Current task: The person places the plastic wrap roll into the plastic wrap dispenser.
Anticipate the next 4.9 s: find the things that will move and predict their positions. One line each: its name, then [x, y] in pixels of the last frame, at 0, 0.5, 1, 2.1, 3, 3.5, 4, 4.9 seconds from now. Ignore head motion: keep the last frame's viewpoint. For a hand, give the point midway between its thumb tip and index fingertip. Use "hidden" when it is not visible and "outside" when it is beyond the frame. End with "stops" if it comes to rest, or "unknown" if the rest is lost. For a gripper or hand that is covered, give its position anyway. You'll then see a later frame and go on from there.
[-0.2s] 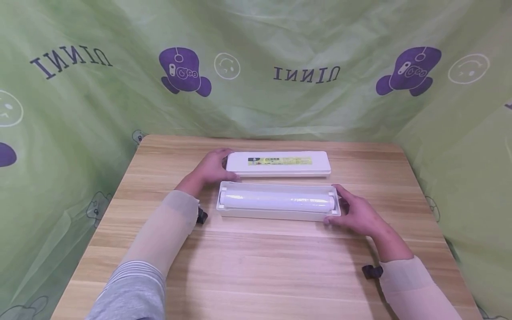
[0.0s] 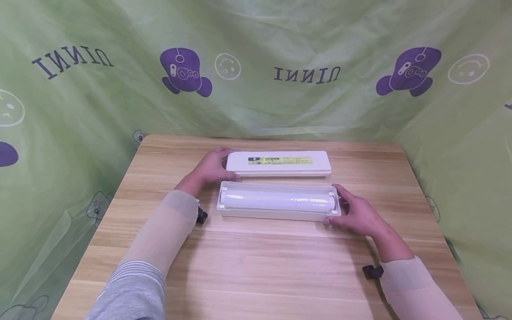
right hand: [331, 202] [333, 201] [332, 194] [334, 171] [330, 166] [330, 167] [331, 170] [333, 174]

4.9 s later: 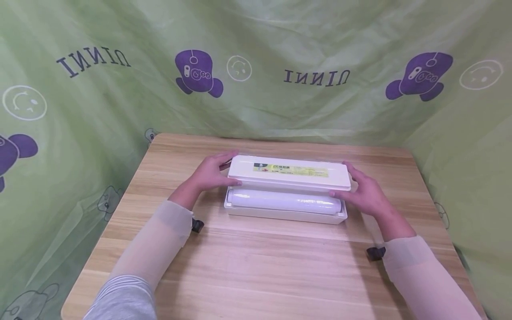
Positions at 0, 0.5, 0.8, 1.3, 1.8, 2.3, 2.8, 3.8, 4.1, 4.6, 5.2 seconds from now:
white dispenser lid with yellow-green label: [290, 172] [289, 175] [289, 177] [289, 181] [288, 185] [288, 187] [288, 190] [287, 194] stops
left hand: [239, 166] [237, 170] [237, 172] [237, 176] [236, 180] [235, 183] [235, 187] [235, 190] [234, 190] [237, 195] [237, 196]
right hand: [340, 176] [339, 179] [340, 181] [340, 185] [339, 189] [339, 192] [339, 195] [338, 200] [338, 200] [335, 202] [333, 204]

